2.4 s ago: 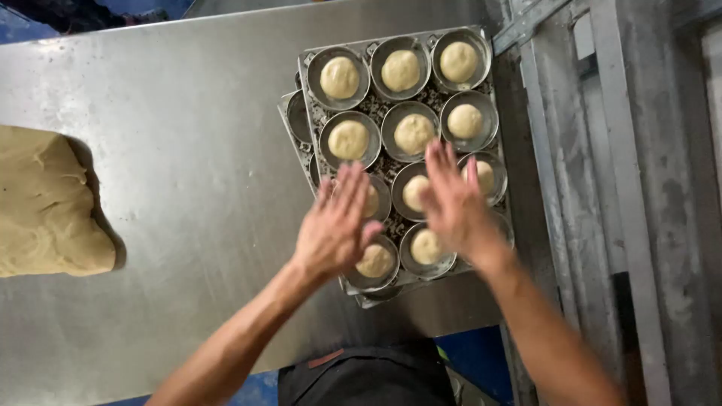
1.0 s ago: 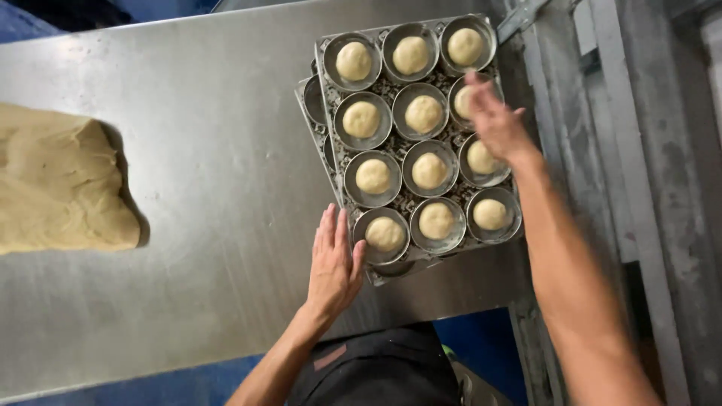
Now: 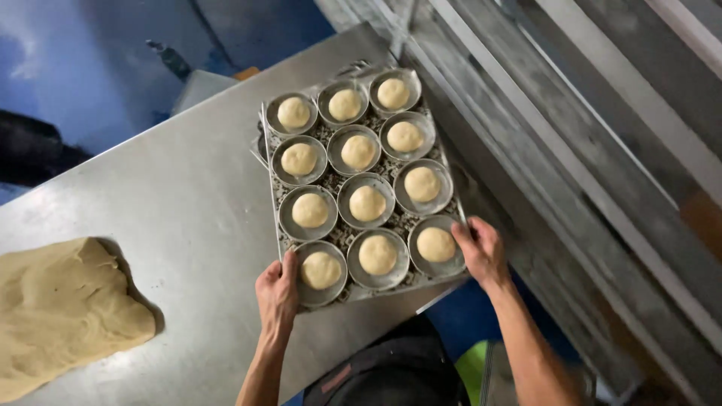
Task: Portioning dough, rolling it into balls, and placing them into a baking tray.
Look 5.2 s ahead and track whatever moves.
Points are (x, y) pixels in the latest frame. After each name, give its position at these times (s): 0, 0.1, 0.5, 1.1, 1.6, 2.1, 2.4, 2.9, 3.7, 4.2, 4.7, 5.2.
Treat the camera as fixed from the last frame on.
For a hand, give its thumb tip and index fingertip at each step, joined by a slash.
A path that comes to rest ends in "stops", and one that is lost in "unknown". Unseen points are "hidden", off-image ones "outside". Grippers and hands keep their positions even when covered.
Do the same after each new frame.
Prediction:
metal baking tray filled with twelve dough balls: (361, 184) (378, 202) (529, 302) (702, 344) outside (715, 294) (715, 294) hidden hidden hidden hidden hidden
small dough piece: hidden hidden hidden hidden hidden hidden hidden outside outside outside outside (161, 401)
small dough piece: hidden hidden hidden hidden hidden hidden hidden outside outside (195, 404) (272, 345) (257, 336)
left hand: (288, 253)/(299, 271) (295, 274)/(305, 290) (417, 322)/(418, 324) (598, 385)/(596, 375) (580, 273)/(586, 281) (495, 318)/(537, 318) (423, 344)/(468, 333) outside outside outside (229, 393)/(206, 371) (235, 358)/(216, 347)
right hand: (454, 226)/(465, 242) (475, 263)/(474, 275) (601, 393)/(591, 399) outside/(656, 390) outside (610, 405)/(600, 364) outside/(518, 370) outside outside (241, 382)/(237, 362) (297, 335)/(294, 310) (269, 319)/(276, 309)

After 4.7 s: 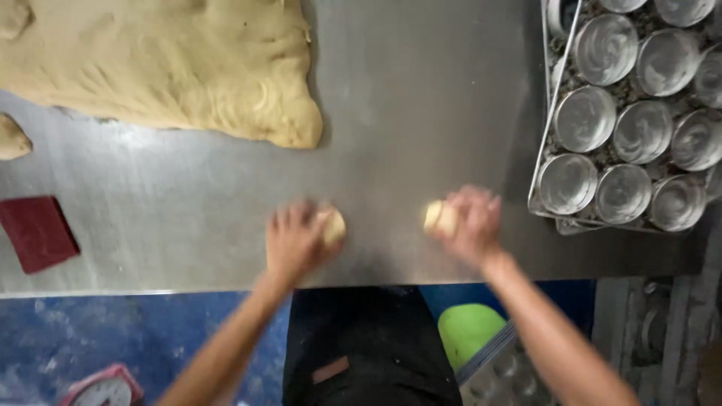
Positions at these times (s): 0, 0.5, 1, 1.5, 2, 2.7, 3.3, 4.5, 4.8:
small dough piece: (331, 227) (336, 212) (366, 201) (342, 228) (343, 194) (344, 221) (357, 177) (339, 190) (345, 188)
small dough piece: (441, 219) (433, 202) (417, 193) (435, 207) (449, 181) (448, 208) (426, 180) (442, 178) (452, 177)
left hand: (341, 236)/(332, 203) (366, 207)/(352, 185) (382, 208)/(378, 181) (351, 232)/(348, 207) (356, 193)/(347, 175) (353, 223)/(350, 214) (380, 177)/(373, 166) (357, 186)/(355, 167) (350, 212)/(315, 174)
right hand: (429, 220)/(446, 196) (414, 189)/(427, 183) (390, 202)/(398, 186) (422, 217)/(430, 207) (432, 178)/(443, 171) (437, 213)/(452, 201) (403, 169)/(413, 168) (429, 162)/(439, 158) (437, 202)/(472, 162)

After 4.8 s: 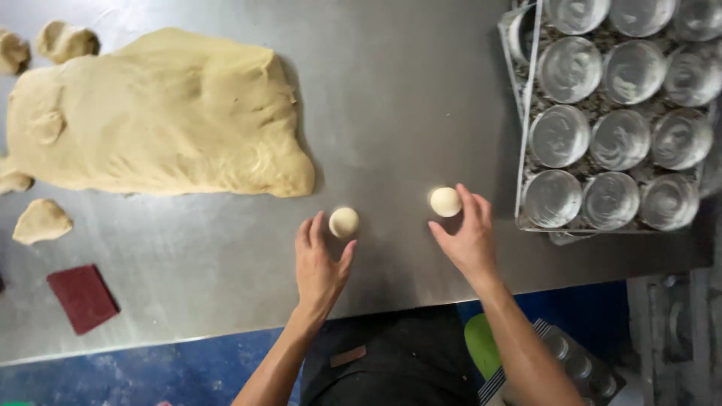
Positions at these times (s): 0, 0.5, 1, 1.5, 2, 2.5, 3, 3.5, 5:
greased metal twelve-cup baking tray: (624, 108) (624, 108) (624, 108) (624, 108) (625, 115) (634, 123) stops
small dough piece: (344, 222) (354, 212) (554, 10) (571, 31) stops
small dough piece: (446, 202) (587, 123) (623, 17) (636, 23) stops
small dough piece: (11, 180) (11, 180) (11, 180) (11, 180) (11, 180) (11, 180) (11, 180) (63, 228) (320, 250)
small dough piece: hidden hidden hidden hidden hidden outside outside outside (449, 214)
left hand: (352, 243)/(316, 212) (364, 213)/(355, 199) (558, 30)/(570, 2) (481, 148)/(467, 126) (476, 229)/(461, 206) (237, 177)/(271, 165) (69, 243)/(77, 204) (40, 229)/(46, 221) (334, 259)/(322, 238)
right hand: (434, 226)/(462, 187) (573, 131)/(593, 108) (598, 48)/(623, 0) (566, 122)/(604, 97) (545, 110)/(564, 88) (307, 207)/(300, 208) (74, 246)/(93, 212) (2, 182)/outside (439, 212)/(453, 198)

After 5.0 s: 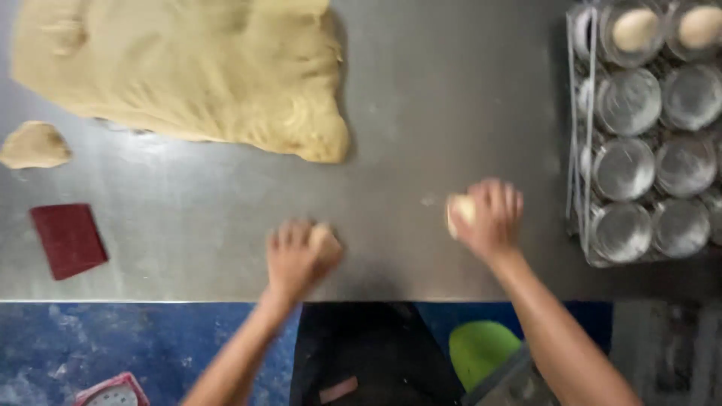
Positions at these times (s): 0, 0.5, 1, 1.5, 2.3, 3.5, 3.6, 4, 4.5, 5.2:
small dough piece: (322, 239) (321, 202) (359, 214) (356, 235) (371, 224) (369, 193) (359, 226) (358, 221) (336, 221) (376, 191)
small dough piece: (463, 213) (449, 189) (442, 191) (442, 225) (443, 213) (442, 197) (456, 224) (453, 222) (460, 226) (480, 203)
left hand: (336, 250)/(326, 226) (353, 201)/(344, 176) (388, 219)/(377, 197) (382, 250)/(386, 225) (392, 228)/(395, 204) (386, 190)/(387, 173) (376, 219)/(376, 203) (380, 219)/(381, 206) (350, 216)/(350, 207) (384, 196)/(382, 179)
right hand: (452, 210)/(469, 196) (442, 162)/(454, 162) (422, 187)/(435, 180) (421, 224)/(425, 215) (424, 212)/(432, 208) (423, 191)/(438, 182) (436, 224)/(445, 211) (432, 225)/(438, 214) (445, 224)/(452, 215) (471, 208)/(485, 194)

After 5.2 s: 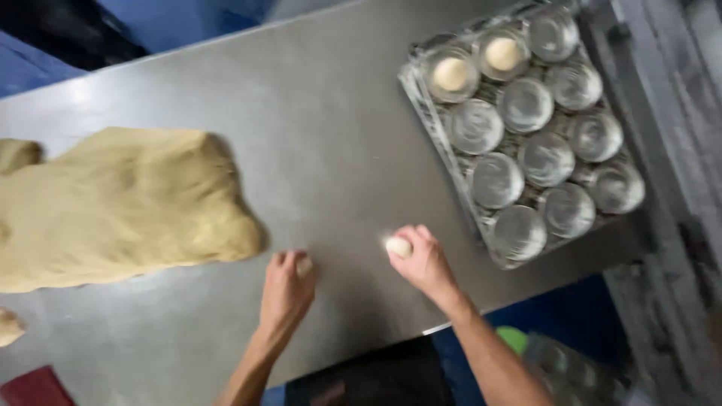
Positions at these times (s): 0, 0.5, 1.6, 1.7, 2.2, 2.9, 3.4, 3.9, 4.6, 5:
small dough piece: (302, 266) (457, 126) hidden hidden hidden (507, 150) stops
small dough piece: (398, 245) (515, 99) hidden hidden hidden (561, 130) stops
small dough piece: (9, 327) (9, 327) (9, 327) outside outside (313, 360) (323, 316) (351, 321) (327, 309) (330, 314)
small dough piece: (17, 155) (17, 155) (17, 155) (17, 155) (79, 175) (400, 294) (402, 275) (397, 282) (421, 268) (429, 271)
left hand: (309, 268)/(304, 254) (470, 137)/(478, 114) (116, 326)/(86, 325) (73, 335)/(12, 343) outside (340, 356)/(332, 332) (361, 303)/(343, 286) (376, 309)/(371, 288) (353, 295)/(344, 281) (355, 293)/(351, 285)
right hand: (394, 251)/(402, 234) (505, 109)/(513, 89) (398, 161)/(406, 148) (281, 218)/(283, 189) (71, 190)/(60, 160) (397, 291)/(407, 274) (373, 267)/(387, 255) (377, 284)/(383, 275) (402, 258)/(410, 253) (418, 254)/(425, 251)

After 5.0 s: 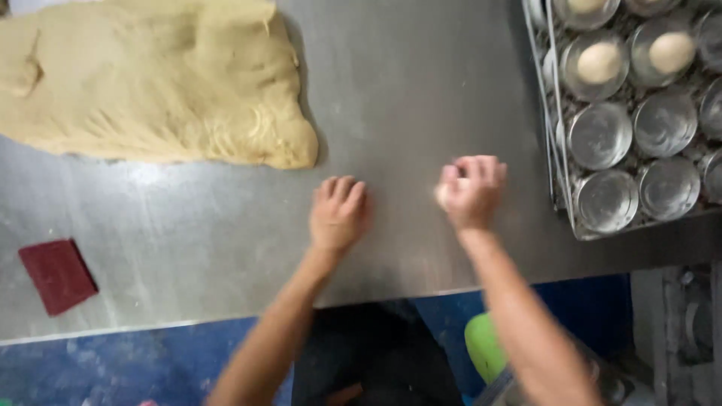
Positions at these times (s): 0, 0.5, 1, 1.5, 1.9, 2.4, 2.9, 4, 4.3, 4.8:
small dough piece: (342, 203) (363, 193) (356, 223) (333, 226) (338, 230) (334, 210) (339, 188) (318, 200) (336, 197) (327, 197)
small dough piece: (453, 189) (425, 191) (434, 216) (445, 207) (451, 210) (464, 195) (443, 185) (465, 194) (456, 199) (478, 191)
left hand: (367, 197)/(365, 186) (387, 190)/(380, 178) (387, 227)/(385, 209) (351, 227)/(352, 212) (357, 227)/(355, 208) (353, 203)/(345, 190) (365, 182)/(360, 165) (347, 191)/(344, 180) (346, 221)/(319, 184) (341, 198)/(334, 184)
right hand: (445, 170)/(453, 169) (401, 185)/(413, 177) (413, 214)/(421, 204) (434, 212)/(442, 206) (440, 213)/(442, 211) (446, 187)/(458, 180) (427, 175)/(436, 172) (445, 188)/(453, 182) (445, 219)/(481, 184) (471, 194)/(484, 178)

